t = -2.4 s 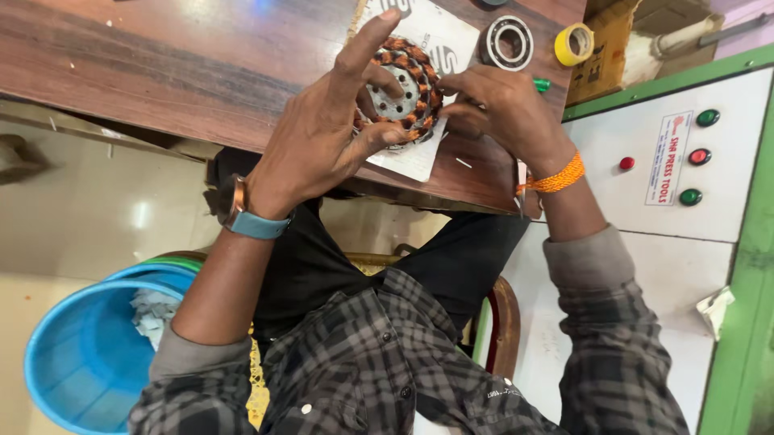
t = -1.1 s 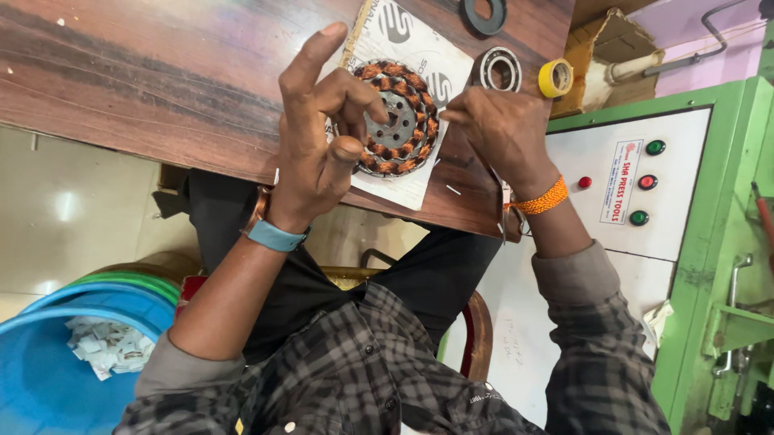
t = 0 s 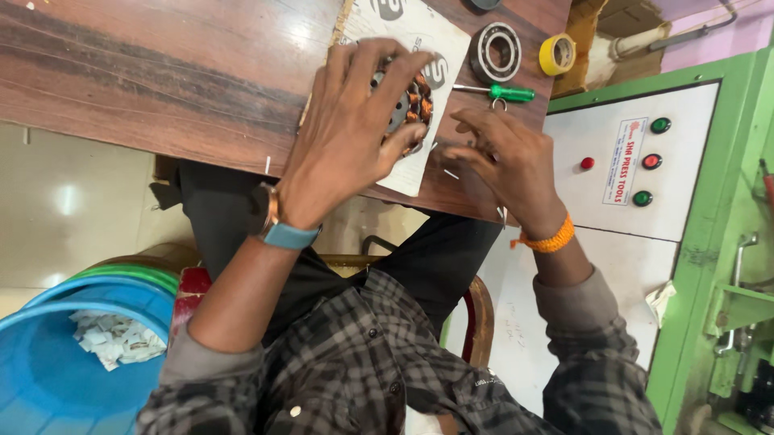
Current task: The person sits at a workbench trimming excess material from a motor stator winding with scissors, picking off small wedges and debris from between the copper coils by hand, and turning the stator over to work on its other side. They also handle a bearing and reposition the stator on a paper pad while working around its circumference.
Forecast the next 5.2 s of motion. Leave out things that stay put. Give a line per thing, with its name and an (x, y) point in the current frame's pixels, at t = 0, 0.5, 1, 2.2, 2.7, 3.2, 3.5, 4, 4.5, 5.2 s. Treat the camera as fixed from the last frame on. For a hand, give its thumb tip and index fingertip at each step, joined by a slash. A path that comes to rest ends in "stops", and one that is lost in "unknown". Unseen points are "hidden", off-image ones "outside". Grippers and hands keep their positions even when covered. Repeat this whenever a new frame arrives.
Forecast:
copper-wound motor stator: (380, 104) (383, 112) (377, 113) (386, 108) (387, 112) stops
left hand: (418, 130)/(426, 57) (399, 114)/(448, 30) (414, 110)/(441, 28) (432, 115)/(448, 2) (430, 115)/outside (433, 110)/(442, 8) (429, 110)/(440, 7) (422, 113)/(433, 7) stops
right hand: (448, 153)/(459, 118) (460, 144)/(470, 140) (428, 122)/(446, 114) (437, 106)/(443, 112) (437, 105)/(439, 111) (465, 114)/(469, 98) (455, 124)/(458, 103) (463, 122)/(452, 116) (448, 136)/(449, 115) (442, 118)/(442, 121)

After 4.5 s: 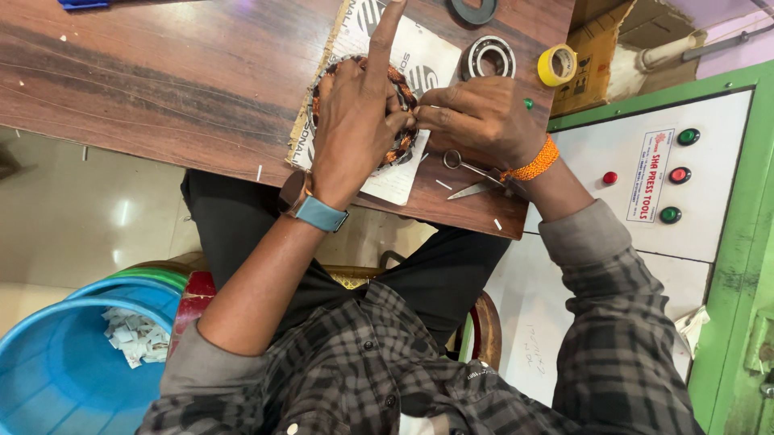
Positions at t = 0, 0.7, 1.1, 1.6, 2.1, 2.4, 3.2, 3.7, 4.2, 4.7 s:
left hand: (411, 115)/(392, 7) (407, 114)/(388, 11) (406, 114)/(386, 10) (406, 113)/(384, 9) (401, 110)/(383, 8) (405, 109)/(382, 7) (410, 129)/(392, 44) (420, 123)/(413, 100) (409, 113)/(407, 93) (414, 123)/(412, 102)
right hand: (423, 133)/(421, 112) (424, 118)/(424, 122) (447, 79)/(443, 67) (430, 125)/(421, 111) (428, 87)/(430, 114) (436, 107)/(425, 86) (421, 111)/(425, 120) (432, 92)/(426, 117) (427, 123)/(427, 101) (425, 119)/(432, 109)

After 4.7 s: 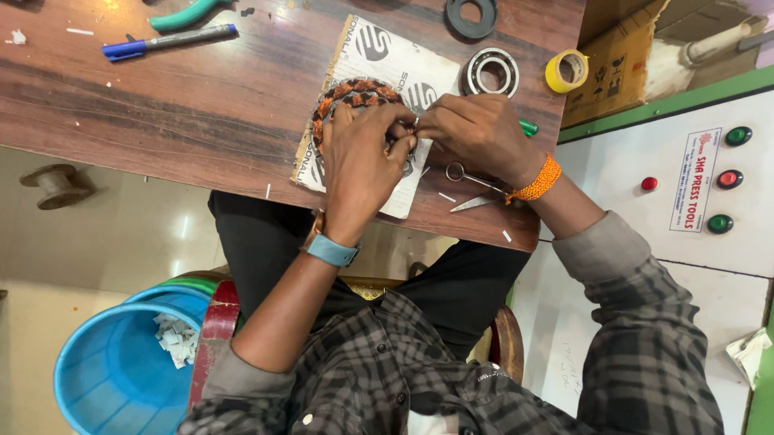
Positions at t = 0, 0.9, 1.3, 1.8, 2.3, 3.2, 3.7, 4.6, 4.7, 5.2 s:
right hand: (423, 135)/(429, 125) (432, 128)/(436, 114) (431, 138)/(422, 128) (424, 122)/(428, 116) (439, 103)/(432, 106) (424, 118)/(421, 131) (438, 134)/(433, 121) (432, 131)/(428, 122) (427, 126)/(429, 119) (435, 129)/(433, 114)

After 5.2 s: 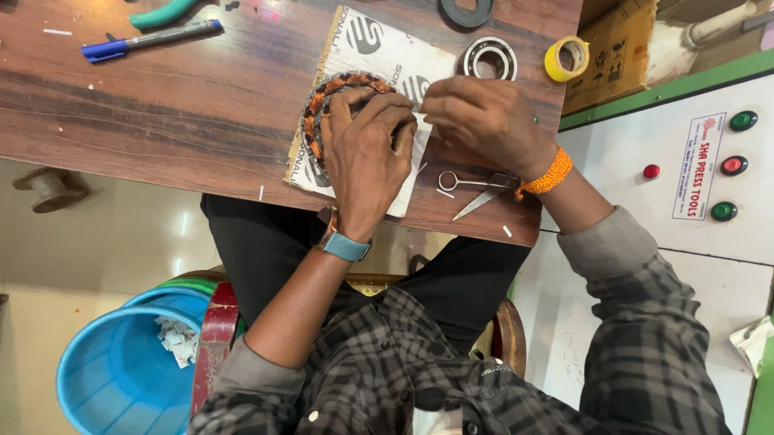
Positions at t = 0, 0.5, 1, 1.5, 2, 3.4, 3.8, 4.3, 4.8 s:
right hand: (430, 121)/(427, 105) (434, 120)/(418, 116) (429, 115)/(426, 116) (437, 125)/(427, 115) (433, 109)/(425, 91) (430, 108)/(425, 125) (436, 135)/(428, 119) (439, 105)/(438, 85) (425, 119)/(429, 124)

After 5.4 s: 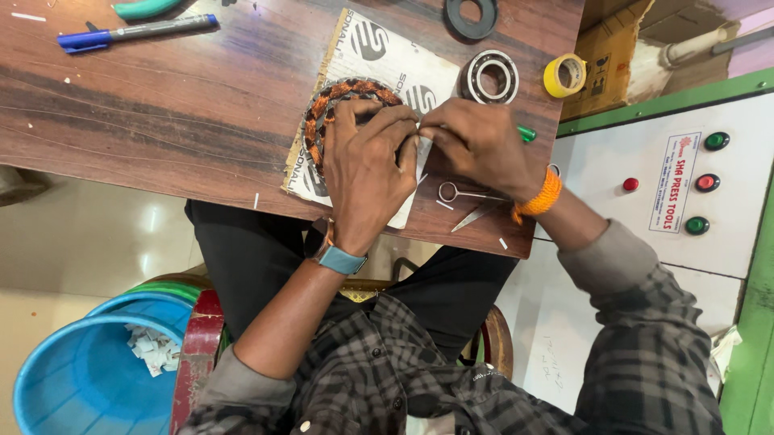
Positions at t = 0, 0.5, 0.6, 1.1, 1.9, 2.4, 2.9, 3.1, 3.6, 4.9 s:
copper-wound motor stator: (357, 133) (358, 133) (358, 134) (356, 133) (356, 132) (357, 134) (357, 136) (357, 135) (359, 136) (356, 150)
left hand: (412, 141)/(411, 126) (410, 139)/(411, 123) (411, 140)/(411, 126) (412, 140)/(411, 124) (410, 139)/(410, 122) (413, 142)/(412, 125) (412, 144)/(412, 129) (413, 145)/(412, 130) (413, 144)/(414, 130) (326, 245)/(323, 239)
right hand: (431, 132)/(431, 123) (434, 145)/(430, 127) (432, 149)/(429, 131) (430, 125)/(428, 106) (427, 143)/(426, 118) (430, 130)/(435, 141) (432, 149)/(430, 132) (433, 134)/(431, 131) (442, 139)/(426, 132) (553, 232)/(515, 195)

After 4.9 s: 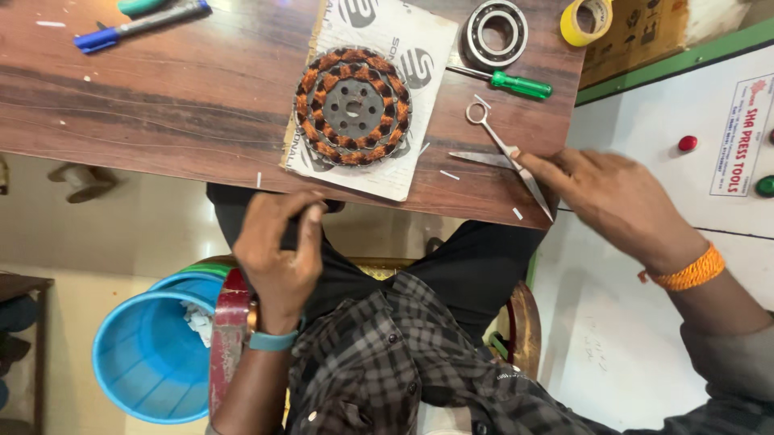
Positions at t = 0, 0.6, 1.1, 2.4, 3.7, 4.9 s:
steel scissors: (513, 158) (490, 275) (392, 219) (425, 199) (458, 199) (516, 143)
left hand: (318, 203)/(315, 197) (435, 302)/(440, 225) (403, 195)/(404, 199) (408, 124)/(405, 114) (413, 119)/(414, 111) (421, 121)/(391, 97)
right hand: (572, 186)/(526, 147) (516, 276)/(484, 286) (413, 285)/(441, 259) (420, 265)/(409, 242) (437, 258)/(434, 246) (496, 178)/(501, 173)

